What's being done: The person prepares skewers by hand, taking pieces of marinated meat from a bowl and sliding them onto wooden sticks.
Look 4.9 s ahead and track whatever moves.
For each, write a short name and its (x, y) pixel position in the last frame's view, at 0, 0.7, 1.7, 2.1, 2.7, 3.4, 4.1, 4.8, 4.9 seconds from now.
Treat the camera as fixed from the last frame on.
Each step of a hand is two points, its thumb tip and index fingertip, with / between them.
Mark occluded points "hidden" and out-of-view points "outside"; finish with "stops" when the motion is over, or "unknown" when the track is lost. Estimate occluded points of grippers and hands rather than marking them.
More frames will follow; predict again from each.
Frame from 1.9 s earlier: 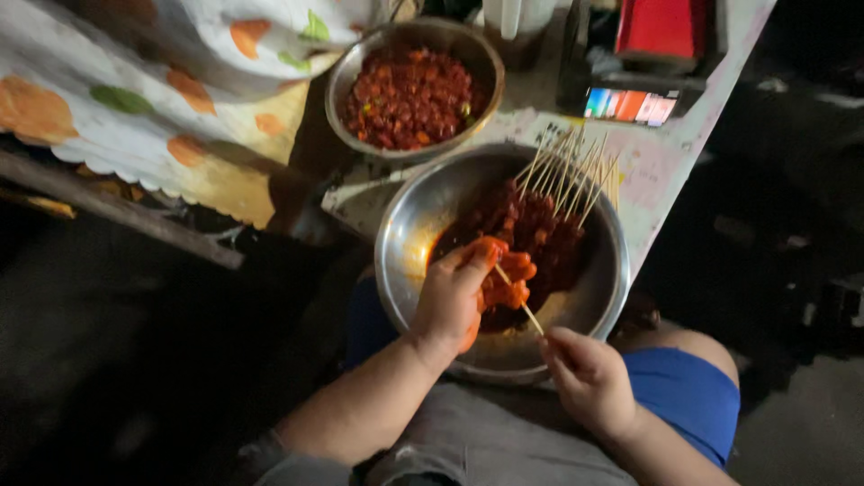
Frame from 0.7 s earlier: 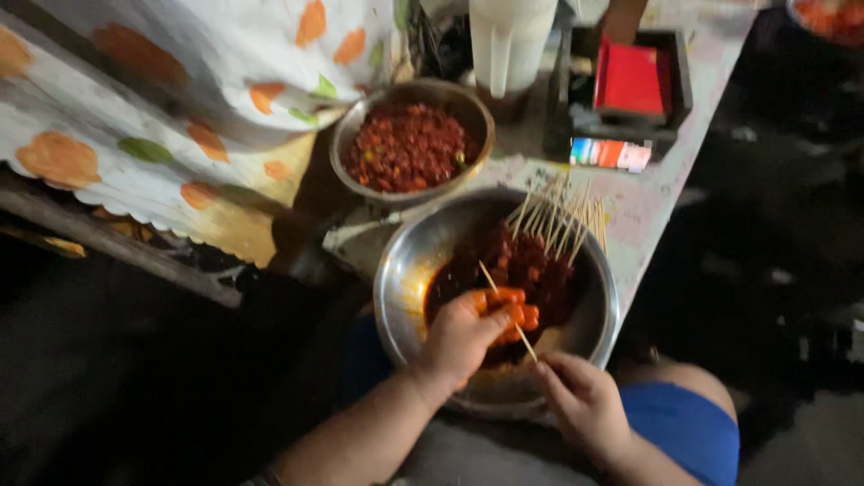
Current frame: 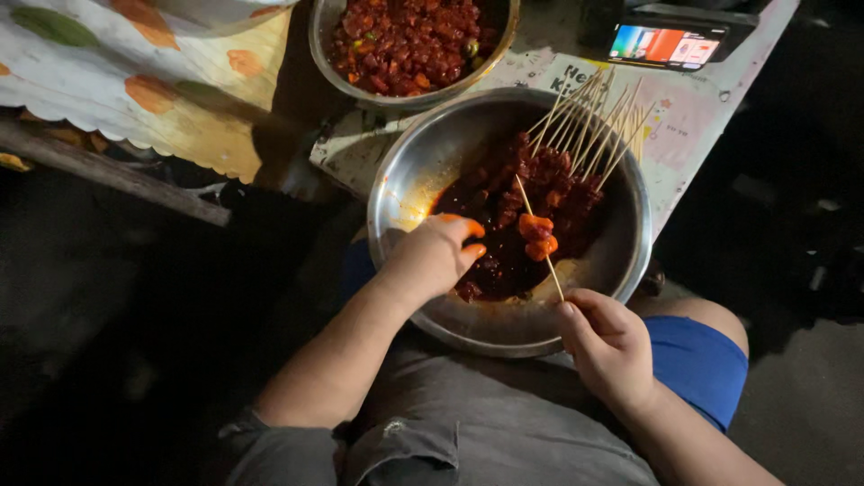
wooden skewer with meat: (539, 238) (538, 242) (511, 257) (510, 263) (522, 260) (546, 233) (559, 233) stops
marinated meat chunk: hidden hidden (474, 202) (476, 218) (495, 228) (534, 200) (549, 197) stops
left hand: (482, 248)/(475, 230) (477, 294)/(478, 280) (466, 186)/(479, 180) (484, 212)/(492, 209) (487, 204)/(501, 211) (487, 243)/(482, 229) (459, 221)/(461, 211) (433, 234)/(434, 234) (439, 239)/(443, 238)
right hand: (566, 310)/(559, 299) (566, 314)/(559, 303) (545, 324)/(541, 314) (547, 324)/(546, 317) (550, 320)/(549, 311) (573, 309)/(565, 298) (584, 312)/(574, 302) stops

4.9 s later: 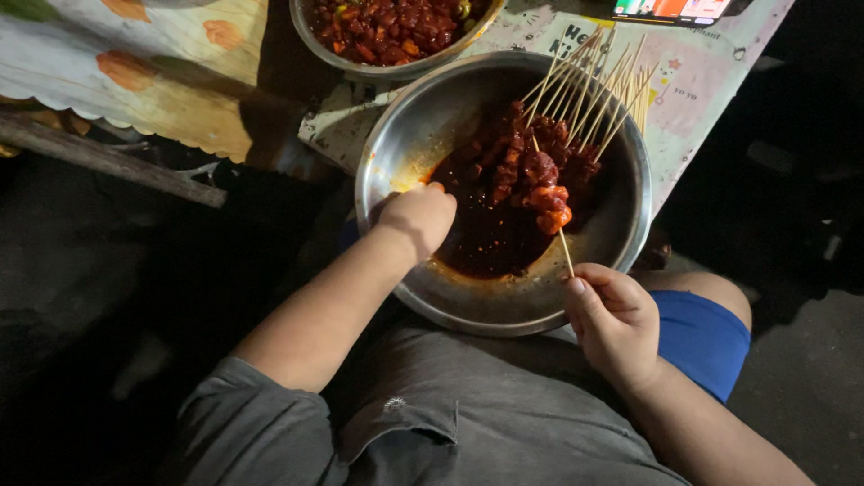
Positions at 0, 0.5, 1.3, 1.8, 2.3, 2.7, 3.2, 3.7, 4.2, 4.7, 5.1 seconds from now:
wooden skewer with meat: (551, 205) (547, 209) (510, 222) (507, 228) (511, 221) (510, 223) (514, 224) (525, 211) (512, 219) (500, 222) (505, 221)
marinated meat chunk: (541, 170) (536, 173) (496, 194) (491, 205) (496, 196) (497, 196) (502, 202) (518, 190) (503, 204) stops
marinated meat chunk: hidden (473, 191) (472, 162) (471, 183) (475, 171) (477, 169) (492, 188) (511, 181) (497, 195) (486, 199) (493, 198)
small marinated meat piece: hidden hidden hidden hidden hidden hidden hidden (454, 204) (463, 151) (462, 164) (475, 170)
left hand: (432, 215)/(437, 214) (470, 182)/(477, 170) (460, 147)/(476, 142) (478, 177)/(487, 171) (469, 153)/(485, 148) (461, 152)/(482, 152) (489, 171)/(500, 171) (460, 175)/(479, 149) (452, 159)/(455, 138) (448, 151)/(453, 138) (459, 157)/(455, 134)
right hand: (576, 287)/(566, 277) (573, 288)/(562, 278) (547, 296)/(542, 285) (546, 298)/(542, 285) (547, 293)/(542, 283) (546, 294)/(541, 282) (547, 293)/(546, 283) (554, 287)/(548, 275) (546, 295)/(542, 283) stops

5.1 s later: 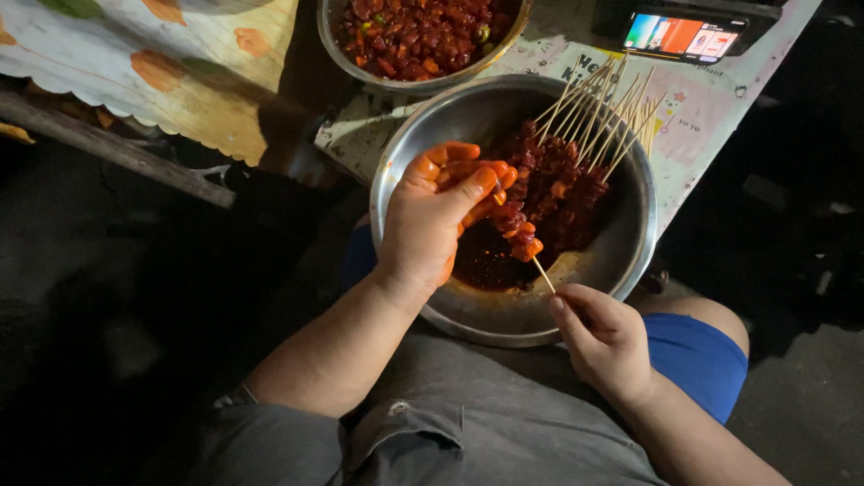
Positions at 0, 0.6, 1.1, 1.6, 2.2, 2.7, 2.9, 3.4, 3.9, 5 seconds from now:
wooden skewer with meat: (518, 235) (518, 234) (522, 236) (535, 228) (535, 231) (523, 234) (523, 234) (520, 231) (523, 232) (611, 210)
marinated meat chunk: (510, 221) (510, 221) (516, 224) (529, 213) hidden hidden hidden hidden hidden (587, 204)
marinated meat chunk: (505, 212) (504, 209) (509, 211) (522, 199) (522, 199) hidden hidden hidden hidden (565, 196)
small marinated meat piece: (491, 185) (494, 190) (497, 197) (516, 186) (517, 185) (503, 187) (502, 188) (496, 188) (501, 189) (548, 190)
left hand: (477, 172)/(473, 150) (480, 180)/(487, 163) (488, 187)/(501, 182) (495, 199)/(509, 170) (542, 237)/(551, 219) (517, 201)/(528, 189) (521, 206)/(528, 199) (519, 212)/(528, 196) (513, 202)/(525, 199) (484, 214)/(474, 191)
right hand: (556, 307)/(552, 294) (554, 307)/(551, 297) (555, 308)/(554, 296) (562, 305)/(557, 293) (556, 304)/(554, 298) (556, 305)/(552, 294) (552, 307)/(551, 297) (553, 306)/(550, 298) (554, 307)/(553, 297) (689, 241)/(682, 235)

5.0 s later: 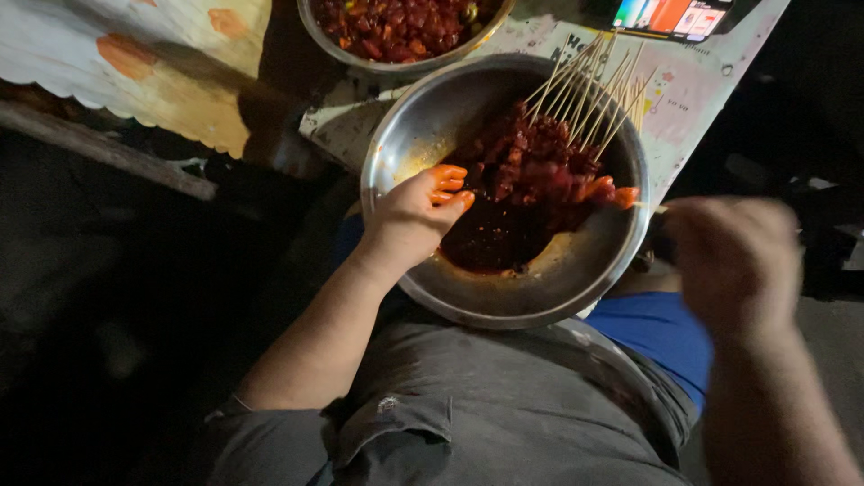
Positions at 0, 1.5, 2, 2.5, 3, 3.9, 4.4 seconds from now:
wooden skewer with meat: (594, 193) (602, 213) (577, 211) (570, 208) (554, 213) (554, 217) (544, 215)
marinated meat chunk: (570, 188) (576, 207) (552, 207) (550, 199) (534, 203) (534, 208) (526, 204)
marinated meat chunk: (548, 181) (555, 202) (531, 202) (532, 191) (516, 195) (519, 200) (510, 196)
left hand: (467, 202)/(456, 179) (450, 241)/(466, 215) (469, 218)/(471, 223) (478, 181)/(492, 172) (479, 181)/(492, 173) (491, 193)/(503, 188) (486, 187)/(491, 172)
right hand: (672, 221)/(665, 216) (701, 239)/(698, 243) (667, 234)/(664, 238) (643, 246)/(646, 241) (628, 253)/(628, 248) (625, 254)/(631, 250) (611, 257)/(614, 249)

